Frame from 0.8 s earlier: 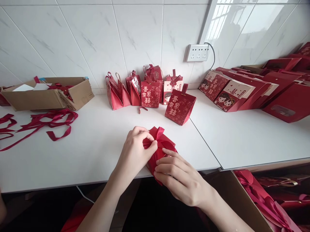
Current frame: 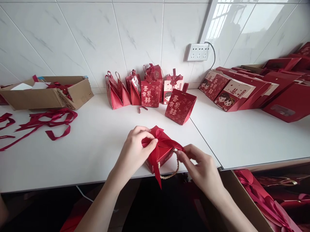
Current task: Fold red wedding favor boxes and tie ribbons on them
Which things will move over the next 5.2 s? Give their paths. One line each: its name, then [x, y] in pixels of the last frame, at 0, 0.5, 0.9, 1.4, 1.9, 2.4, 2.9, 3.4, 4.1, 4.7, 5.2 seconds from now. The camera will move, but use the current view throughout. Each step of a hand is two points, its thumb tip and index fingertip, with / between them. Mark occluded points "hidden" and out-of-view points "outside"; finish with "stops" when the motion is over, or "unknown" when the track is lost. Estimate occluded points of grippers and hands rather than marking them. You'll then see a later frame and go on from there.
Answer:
red gift box with satin bow and gold rope handle: [159, 150] [159, 151] [158, 152] [158, 154] [160, 153] [156, 154] [160, 151] [162, 153] [168, 149] [172, 148] [186, 157]
left hand: [155, 139]/[154, 143] [155, 140]/[155, 145] [156, 139]/[155, 143] [147, 138]/[141, 150] [145, 141]/[137, 155] [150, 140]/[141, 153] [148, 140]/[140, 153] [149, 138]/[141, 152] [153, 160]/[146, 151] [145, 144]/[144, 143] [185, 184]/[193, 196]
right hand: [177, 152]/[178, 159] [196, 157]/[187, 155] [198, 151]/[193, 149] [163, 132]/[174, 143] [172, 134]/[179, 148] [155, 152]/[149, 147] [160, 176]/[150, 175] [184, 184]/[183, 155] [171, 170]/[180, 128] [175, 170]/[185, 130] [187, 186]/[211, 135]

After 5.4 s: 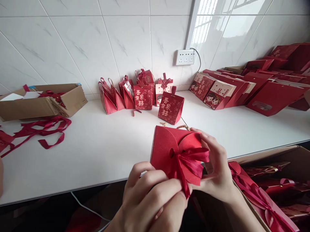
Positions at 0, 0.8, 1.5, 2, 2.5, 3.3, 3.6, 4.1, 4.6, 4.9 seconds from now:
red gift box with satin bow and gold rope handle: [176, 157] [182, 167] [183, 163] [237, 146] outside hidden hidden [266, 173] [241, 165] [241, 166]
left hand: [174, 184]/[184, 198] [155, 169]/[156, 184] [186, 194]/[194, 222] [180, 152]/[177, 148] [182, 154]/[192, 146] [189, 156]/[204, 145] unknown
right hand: [179, 181]/[201, 135] [186, 189]/[217, 147] [188, 183]/[217, 144] [291, 158]/[250, 142] outside unknown

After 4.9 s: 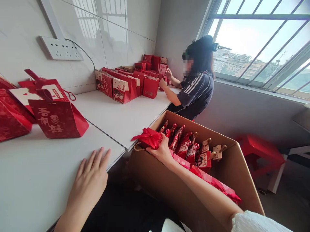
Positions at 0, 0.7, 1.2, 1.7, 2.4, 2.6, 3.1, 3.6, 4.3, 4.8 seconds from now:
red favor box with gold characters and ribbon loop: [59, 119] [59, 119] [41, 138] [15, 178] [21, 178] [22, 178] [25, 178] [25, 180] [24, 179] [23, 177]
left hand: [102, 168]/[108, 152] [114, 177]/[110, 154] outside outside outside outside outside outside outside outside
right hand: [146, 149]/[160, 132] [137, 126]/[136, 116] [26, 119]/[25, 122] outside outside outside outside outside outside outside

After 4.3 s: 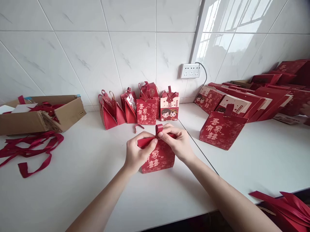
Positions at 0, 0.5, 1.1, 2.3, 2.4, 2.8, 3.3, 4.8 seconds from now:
right hand: [159, 132]/[158, 137] [157, 135]/[157, 138] [158, 133]/[158, 137] [162, 138]/[160, 130] [162, 138]/[160, 131] [162, 139]/[160, 133] [162, 138]/[159, 135] [161, 138]/[160, 136]

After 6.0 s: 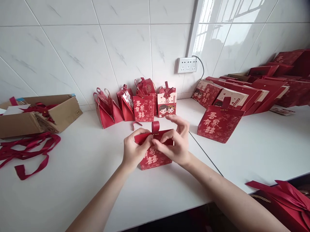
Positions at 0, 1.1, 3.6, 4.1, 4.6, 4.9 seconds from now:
right hand: [153, 139]/[162, 139] [153, 138]/[159, 121] unknown

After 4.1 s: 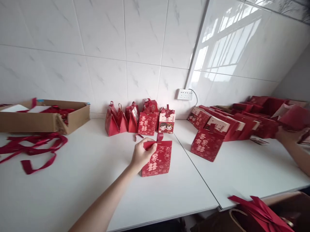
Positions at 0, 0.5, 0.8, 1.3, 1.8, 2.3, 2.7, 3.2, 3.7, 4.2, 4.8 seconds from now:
left hand: [156, 144]/[155, 145] [156, 144]/[155, 145] [156, 144]/[156, 145] [156, 144]/[156, 147] [156, 144]/[156, 147] [156, 145]/[156, 147] [157, 144]/[156, 147] [156, 145]/[156, 149] [157, 145]/[156, 146] [156, 143]/[153, 142] [154, 145]/[159, 140]

